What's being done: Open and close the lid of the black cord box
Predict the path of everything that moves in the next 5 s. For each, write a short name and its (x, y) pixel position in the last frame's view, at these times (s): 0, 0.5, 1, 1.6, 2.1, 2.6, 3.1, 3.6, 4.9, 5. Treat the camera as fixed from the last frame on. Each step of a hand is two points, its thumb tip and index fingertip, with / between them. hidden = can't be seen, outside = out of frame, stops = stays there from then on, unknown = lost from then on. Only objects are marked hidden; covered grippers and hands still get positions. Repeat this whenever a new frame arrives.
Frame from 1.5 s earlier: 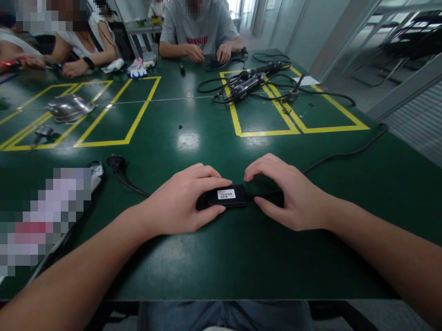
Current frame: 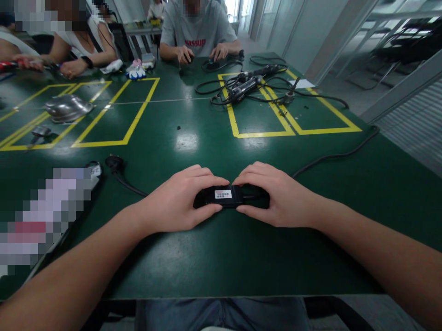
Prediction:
black box lid with white label: (223, 195) (208, 172) (208, 173) (209, 173) (209, 173) (209, 173) (209, 174) (224, 195) stops
left hand: (219, 205)/(229, 188) (204, 180)/(205, 172) (208, 179)/(211, 175) (203, 200)/(201, 203) (200, 196)/(202, 197) (196, 198)/(196, 204) (205, 181)/(214, 171) (217, 207)/(230, 192) (219, 206)/(229, 194) (220, 205)/(229, 193)
right hand: (236, 208)/(232, 193) (243, 175)/(238, 190) (248, 159)/(264, 174) (240, 198)/(243, 199) (246, 193)/(246, 196) (244, 197)/(246, 203) (246, 200)/(241, 198) (241, 211)/(232, 187) (235, 208)/(231, 194) (235, 208)/(230, 193)

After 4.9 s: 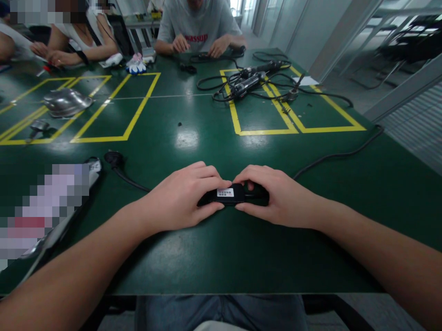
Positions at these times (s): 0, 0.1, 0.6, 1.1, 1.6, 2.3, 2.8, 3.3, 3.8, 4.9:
black box lid with white label: (225, 193) (225, 193) (213, 173) (215, 175) (215, 175) (215, 174) (221, 180) (224, 194) (225, 193) (214, 173)
left hand: (221, 203)/(231, 192) (222, 203)/(231, 191) (211, 180)/(211, 173) (206, 195)/(200, 198) (204, 196)/(200, 201) (207, 183)/(213, 176) (214, 190)/(222, 169) (217, 205)/(228, 193) (218, 205)/(225, 197) (208, 197)/(206, 202)
right hand: (237, 206)/(233, 191) (237, 206)/(232, 190) (243, 199)/(240, 179) (243, 196)/(243, 198) (246, 193)/(246, 197) (246, 195)/(245, 195) (251, 197)/(235, 176) (237, 205)/(231, 192) (237, 205)/(232, 193) (242, 197)/(242, 199)

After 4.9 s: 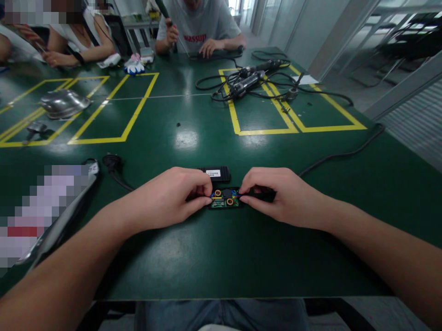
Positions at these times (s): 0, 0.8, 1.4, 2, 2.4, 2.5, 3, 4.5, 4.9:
black box lid with white label: (213, 174) (213, 174) (214, 174) (225, 194) (227, 196) stops
left hand: (208, 199)/(205, 204) (202, 198)/(200, 205) (207, 182)/(218, 177) (216, 204)/(234, 200) (217, 208)/(234, 203) (217, 208)/(233, 203) (218, 208)/(234, 193) stops
right hand: (242, 198)/(242, 200) (245, 195)/(248, 203) (247, 196)/(249, 202) (256, 201)/(241, 190) (253, 205)/(238, 193) (250, 207)/(237, 193) (238, 209)/(237, 199) stops

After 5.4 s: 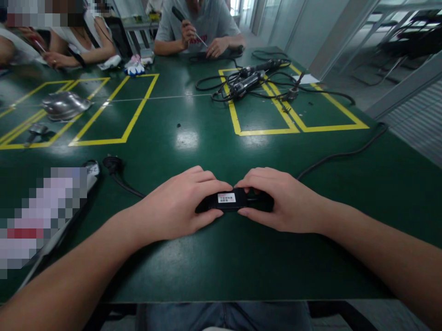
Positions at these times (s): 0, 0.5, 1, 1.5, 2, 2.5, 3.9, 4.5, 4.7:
black box lid with white label: (227, 199) (227, 199) (222, 183) (211, 173) (211, 172) (211, 172) (227, 200) stops
left hand: (220, 210)/(233, 195) (220, 210)/(232, 195) (216, 193)/(225, 178) (210, 186)/(212, 177) (210, 203)/(205, 209) (203, 204)/(202, 210) (219, 212)/(231, 196) stops
right hand: (240, 208)/(238, 198) (239, 210)/(238, 198) (243, 205)/(245, 191) (246, 204)/(248, 203) (244, 202)/(245, 203) (249, 200)/(249, 205) (240, 212)/(237, 200) (239, 213)/(236, 200) (240, 214)/(234, 198)

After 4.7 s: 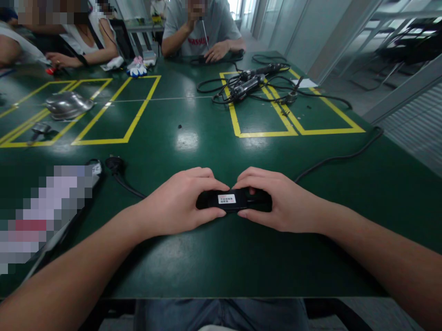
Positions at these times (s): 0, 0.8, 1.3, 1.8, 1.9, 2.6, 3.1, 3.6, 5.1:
black box lid with white label: (227, 200) (211, 173) (211, 173) (211, 173) (211, 173) (211, 173) (227, 196) (227, 198) (210, 174)
left hand: (221, 210)/(230, 195) (211, 204)/(206, 207) (210, 201)/(204, 207) (204, 200)/(204, 207) (204, 199)/(203, 207) (208, 181)/(213, 170) (222, 209)/(233, 195) (223, 211)/(232, 197) (211, 207)/(208, 209)
right hand: (239, 214)/(233, 198) (245, 205)/(249, 205) (244, 201)/(245, 203) (245, 199)/(247, 202) (244, 199)/(248, 203) (247, 197)/(249, 201) (241, 218)/(235, 188) (239, 208)/(236, 196) (244, 201)/(245, 204)

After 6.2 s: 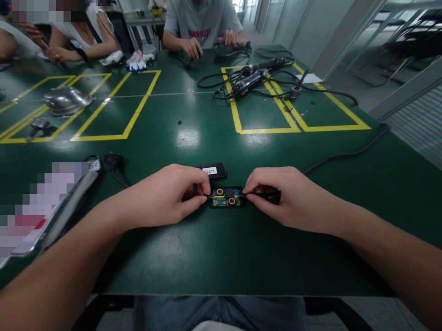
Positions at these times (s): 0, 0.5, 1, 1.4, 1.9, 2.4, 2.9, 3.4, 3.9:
black box lid with white label: (210, 171) (209, 171) (212, 173) (227, 195) stops
left hand: (203, 198)/(205, 203) (210, 192)/(209, 199) (208, 183)/(216, 170) (218, 206)/(232, 191) (219, 205)/(232, 193) (218, 206)/(231, 191) (217, 205)/(231, 187) (218, 206)/(230, 191) (217, 205)/(232, 177)
right hand: (249, 196)/(247, 201) (246, 195)/(245, 201) (250, 182)/(236, 180) (243, 199)/(237, 190) (240, 206)/(239, 195) (239, 206)/(239, 195) (240, 206)/(238, 195) (240, 205)/(239, 195) (241, 206)/(236, 193)

